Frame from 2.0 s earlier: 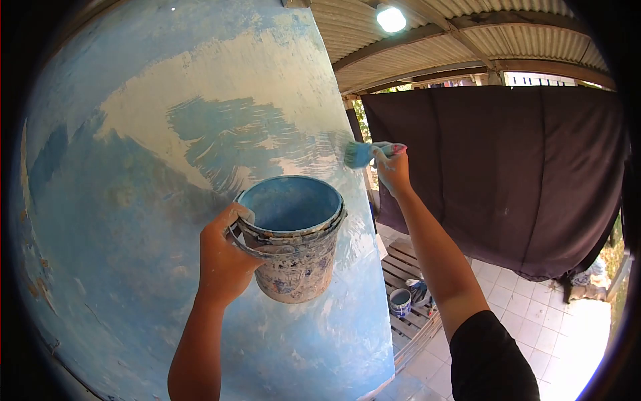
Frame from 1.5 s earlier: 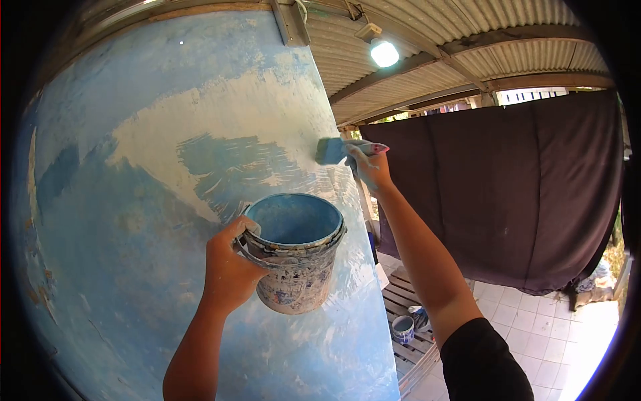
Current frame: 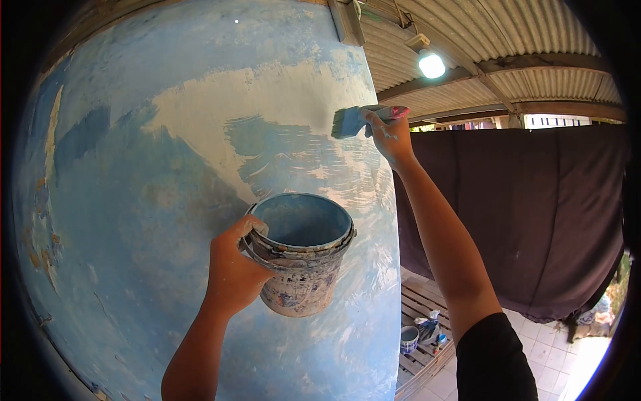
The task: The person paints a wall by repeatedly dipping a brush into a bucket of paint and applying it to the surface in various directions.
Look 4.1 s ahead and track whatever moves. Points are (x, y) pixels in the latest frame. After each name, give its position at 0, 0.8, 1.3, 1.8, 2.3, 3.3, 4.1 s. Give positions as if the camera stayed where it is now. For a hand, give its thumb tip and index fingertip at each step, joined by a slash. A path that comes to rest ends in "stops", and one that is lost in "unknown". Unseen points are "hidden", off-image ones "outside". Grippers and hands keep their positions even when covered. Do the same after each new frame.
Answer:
paint-splattered bucket: (299, 254) (328, 246) (346, 245) (325, 243) (284, 251) (228, 243) (190, 260)
paintbrush with red-tipped handle: (365, 118) (404, 125) (408, 171) (370, 119) (339, 90) (300, 101) (229, 114)
left hand: (283, 259)/(267, 236) (314, 250)/(298, 228) (333, 254)/(321, 228) (309, 255)/(294, 232) (265, 265)/(248, 242) (219, 256)/(191, 233) (178, 278)/(152, 243)
right hand: (364, 114)/(364, 121) (403, 120)/(403, 125) (408, 167)/(404, 167) (368, 114)/(364, 116) (334, 87)/(332, 88) (298, 99)/(302, 99) (225, 110)/(230, 108)

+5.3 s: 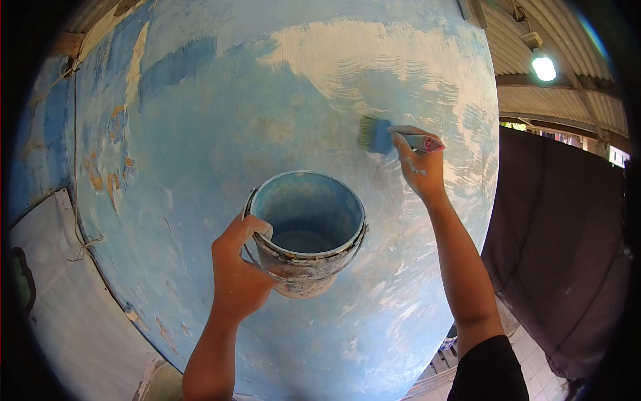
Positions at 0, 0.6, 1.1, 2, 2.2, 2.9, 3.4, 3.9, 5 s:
paint-splattered bucket: (306, 233) (310, 281) (286, 333) (267, 334) (268, 335) (269, 332) (282, 323) (307, 237) (263, 193)
paintbrush with red-tipped handle: (396, 137) (420, 211) (322, 320) (264, 336) (271, 330) (290, 317) (320, 306) (367, 171) (346, 38)
left hand: (299, 264)/(270, 234) (317, 327)/(290, 312) (288, 364)/(277, 365) (274, 365)/(264, 365) (274, 365)/(263, 365) (277, 361)/(265, 359) (290, 350)/(266, 340) (277, 250)/(270, 218) (251, 181)/(236, 152)
right hand: (396, 136)/(391, 131) (424, 204)/(420, 197) (322, 322)/(322, 318) (259, 342)/(260, 336) (270, 337)/(272, 329) (294, 323)/(292, 315) (329, 303)/(330, 298) (377, 185)/(366, 169) (348, 41)/(353, 35)

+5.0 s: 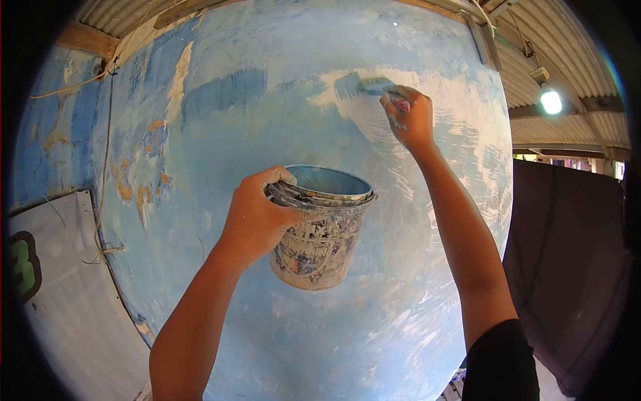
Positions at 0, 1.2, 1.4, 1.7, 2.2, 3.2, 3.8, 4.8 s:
paint-splattered bucket: (319, 227) (357, 211) (347, 210) (340, 210) (330, 211) (305, 215) (307, 219) (325, 207)
paintbrush with red-tipped handle: (384, 92) (401, 63) (403, 92) (393, 77) (381, 87) (363, 74) (376, 108) (407, 116)
left hand: (309, 216)/(295, 189) (348, 201)/(336, 174) (340, 199)/(325, 172) (333, 199)/(318, 173) (319, 200)/(304, 174) (294, 206)/(280, 178) (288, 218)/(278, 187) (302, 211)/(296, 181)
right hand: (385, 95)/(389, 90) (397, 65)/(400, 63) (397, 87)/(401, 85) (389, 81)/(393, 78) (374, 93)/(381, 89) (350, 79)/(358, 82) (378, 112)/(379, 113) (413, 109)/(410, 115)

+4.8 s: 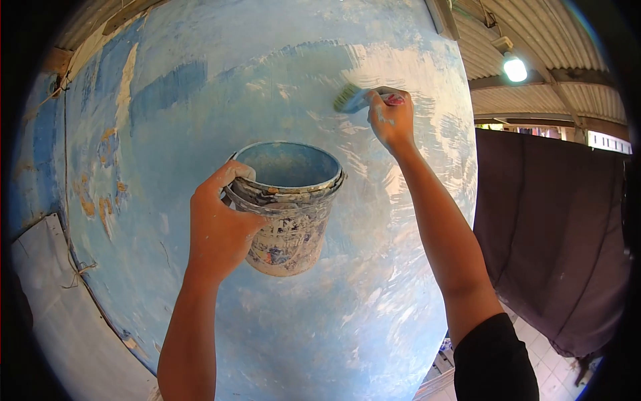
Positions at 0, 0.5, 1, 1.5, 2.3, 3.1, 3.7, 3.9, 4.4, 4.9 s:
paint-splattered bucket: (286, 207) (292, 202) (284, 198) (290, 217) (339, 251) (406, 297) (414, 290) (416, 289) (418, 285) (411, 275)
paintbrush with red-tipped handle: (366, 98) (382, 90) (358, 105) (370, 122) (418, 190) (439, 290) (440, 304) (441, 304) (443, 305) (449, 268)
left hand: (264, 213)/(254, 184) (270, 211)/(261, 181) (266, 220)/(254, 187) (276, 248)/(256, 222) (321, 293)/(306, 275) (393, 331)/(386, 326) (406, 324)/(402, 322) (407, 323)/(406, 322) (403, 319)/(402, 316) (399, 311)/(389, 295)
right hand: (371, 91)/(368, 97) (389, 75)/(383, 82) (361, 95)/(366, 103) (371, 117)/(368, 125) (426, 189)/(419, 192) (443, 292)/(442, 289) (436, 311)/(431, 305) (434, 306)/(438, 304) (437, 307)/(442, 306) (455, 279)/(455, 271)

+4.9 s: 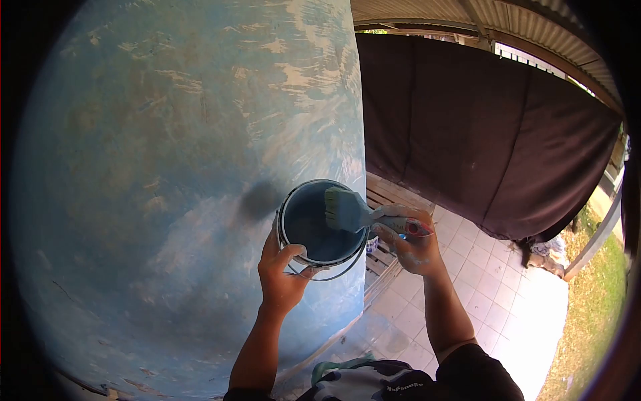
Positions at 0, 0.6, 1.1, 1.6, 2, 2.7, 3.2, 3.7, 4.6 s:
paint-splattered bucket: (322, 224) (312, 194) (318, 88) (318, 44) (310, 47) (325, 63) (320, 76) (318, 101) (316, 144)
paintbrush with red-tipped handle: (369, 217) (388, 149) outside outside outside (383, 0) (385, 13) (381, 37) (378, 115)
left hand: (320, 266)/(305, 255) (296, 221)/(276, 194) (295, 80)/(279, 52) (313, 20)/(287, 5) (304, 25)/(279, 8) (315, 44)/(296, 23) (304, 57)/(287, 38) (295, 91)/(282, 67) (292, 147)/(276, 120)
right hand: (379, 230)/(377, 220) (390, 155)/(387, 145) outside outside outside outside (397, 10)/(388, 12) (397, 36)/(385, 36) (391, 106)/(384, 109)

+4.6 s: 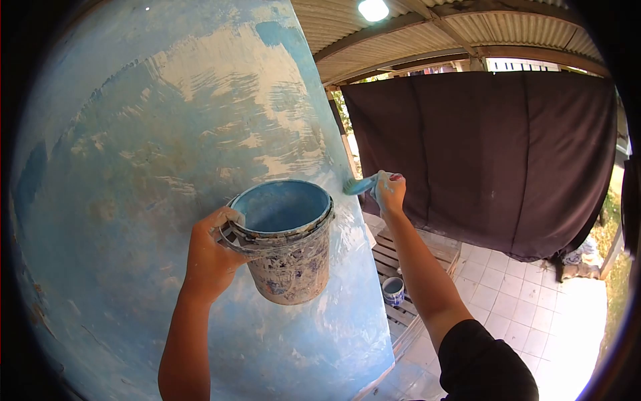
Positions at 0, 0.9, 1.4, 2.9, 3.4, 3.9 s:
paint-splattered bucket: (284, 241) (287, 269) (283, 286) (270, 304) (311, 301) (332, 297)
paintbrush with red-tipped handle: (369, 183) (356, 186) (369, 242) (345, 277) (345, 282) (348, 293)
left hand: (264, 246)/(248, 224) (271, 289)/(249, 270) (273, 309)/(252, 295) (270, 327)/(253, 317) (311, 329)/(298, 325) (335, 328)/(324, 327)
right hand: (380, 171)/(373, 176) (359, 175)/(366, 187) (374, 241)/(368, 243) (351, 276)/(347, 277) (367, 279)/(361, 276) (345, 301)/(346, 298)

